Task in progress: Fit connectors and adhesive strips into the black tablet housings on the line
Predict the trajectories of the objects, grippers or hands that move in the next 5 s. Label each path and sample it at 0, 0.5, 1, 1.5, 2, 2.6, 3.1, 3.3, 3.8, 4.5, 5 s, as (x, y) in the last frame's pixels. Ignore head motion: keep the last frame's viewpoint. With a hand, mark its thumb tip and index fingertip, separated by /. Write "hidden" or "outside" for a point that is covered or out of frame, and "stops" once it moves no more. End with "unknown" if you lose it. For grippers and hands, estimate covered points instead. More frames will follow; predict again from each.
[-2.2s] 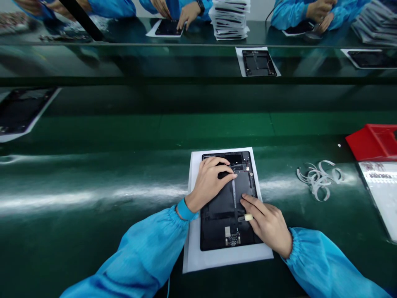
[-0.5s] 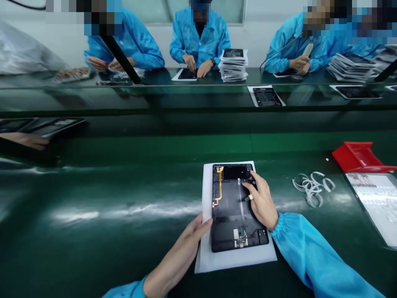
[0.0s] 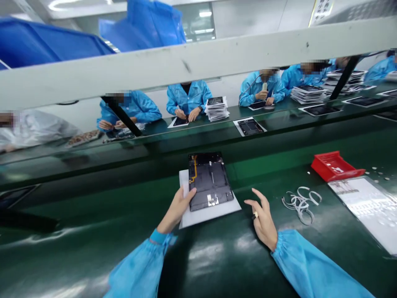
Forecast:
black tablet housing on white sheet: (210, 180) (200, 166) (117, 185) stops
black pry tool with cream tape: (255, 215) (252, 215) (251, 197) (251, 200) stops
left hand: (198, 187)/(196, 184) (214, 182)/(213, 176) (260, 222)/(256, 202) (258, 223)/(256, 202) (259, 223)/(257, 203) (259, 223)/(256, 203) (258, 223)/(256, 203) (257, 223)/(256, 203) (257, 223)/(256, 203) (261, 223)/(256, 203) (261, 223)/(256, 203)
right hand: (258, 213)/(246, 203) (256, 215)/(243, 205) (250, 200)/(242, 197) (248, 197)/(243, 198) stops

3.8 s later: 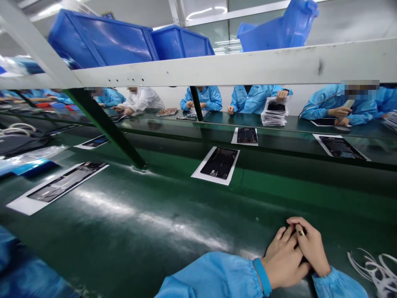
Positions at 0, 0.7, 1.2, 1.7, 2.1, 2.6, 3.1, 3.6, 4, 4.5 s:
left hand: (308, 263)/(311, 239) (317, 269)/(312, 239) (315, 268)/(311, 239) (317, 268)/(311, 239) (317, 269)/(311, 239) (316, 268)/(311, 238) (314, 268)/(311, 239) (315, 268)/(311, 238) (313, 264)/(311, 239) (313, 264)/(310, 239)

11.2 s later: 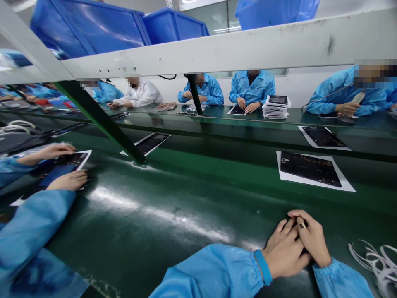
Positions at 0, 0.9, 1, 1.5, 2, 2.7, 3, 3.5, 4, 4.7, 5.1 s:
black tablet housing on white sheet: (308, 168) (308, 168) (308, 168) (308, 168) (308, 168) (319, 172) (303, 170) (289, 169) (276, 196) (271, 257) (278, 262)
black pry tool with cream tape: (301, 223) (313, 225) (320, 226) (319, 226) (315, 220) (314, 219) (312, 219) (313, 219) (316, 220) (327, 221) (324, 238)
left hand: (314, 256)/(311, 232) (312, 256)/(313, 233) (311, 254)/(312, 235) (272, 201)/(271, 192) (265, 179)/(263, 173) (257, 175)/(257, 170) (253, 177)/(252, 172) (253, 177)/(254, 172) (241, 215)/(251, 208) outside (300, 242)/(303, 230)
right hand: (298, 219)/(290, 216) (305, 214)/(296, 212) (310, 212)/(301, 209) (316, 211)/(307, 204) (315, 211)/(304, 205) (314, 211)/(302, 207) (313, 211)/(301, 206) (313, 211)/(301, 206) (315, 210)/(303, 206) (321, 210)/(310, 207) (319, 230)/(313, 230)

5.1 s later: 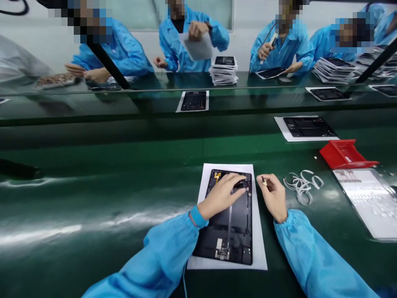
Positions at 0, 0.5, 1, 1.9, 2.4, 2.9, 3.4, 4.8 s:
black pry tool with cream tape: (264, 182) (270, 200) (269, 196) (265, 190) (265, 191) (270, 192) (275, 189) outside
white adhesive backing strip: (230, 219) (230, 219) (230, 219) (230, 219) (230, 219) (230, 219) (230, 219) (227, 249)
long dark flex cable: (230, 225) (230, 225) (230, 225) (230, 225) (230, 225) (230, 225) (230, 217) (226, 260)
left hand: (247, 193)/(250, 182) (247, 188)/(248, 190) (241, 190)/(241, 192) (240, 192)/(240, 192) (240, 191)/(240, 192) (240, 190)/(240, 191) (237, 190)/(239, 184) (225, 270)/(225, 274)
right hand: (261, 178)/(258, 179) (257, 190)/(255, 190) (254, 190)/(255, 190) (250, 189)/(251, 189) (251, 189)/(250, 190) (255, 190)/(256, 192) (259, 186)/(262, 186) (236, 273)/(225, 259)

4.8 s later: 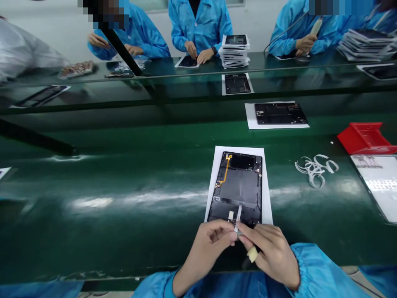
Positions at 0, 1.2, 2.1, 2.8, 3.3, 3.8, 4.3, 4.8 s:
black tablet housing on white sheet: (237, 192) (237, 192) (237, 192) (237, 192) (237, 192) (244, 189) (184, 133) (176, 122)
black pry tool with cream tape: (251, 255) (330, 183) (257, 200) (263, 210) (253, 181) (254, 182) (263, 174) (263, 175)
white adhesive backing strip: (238, 219) (317, 177) hidden hidden hidden hidden hidden hidden
long dark flex cable: (238, 227) (246, 229) (246, 192) (246, 192) (247, 193) (247, 193) hidden hidden
left hand: (238, 233)/(237, 237) (240, 238)/(255, 232) (247, 169)/(246, 170) (248, 170)/(248, 164) (217, 182)/(215, 171) (224, 205)/(223, 195) (169, 139)/(168, 140) (181, 122)/(176, 119)
right hand: (247, 236)/(237, 224) (322, 179)/(321, 176) (263, 197)/(252, 192) (258, 199)/(252, 196) (252, 179)/(248, 182) (255, 178)/(250, 179) (261, 173)/(257, 176) (261, 173)/(256, 175)

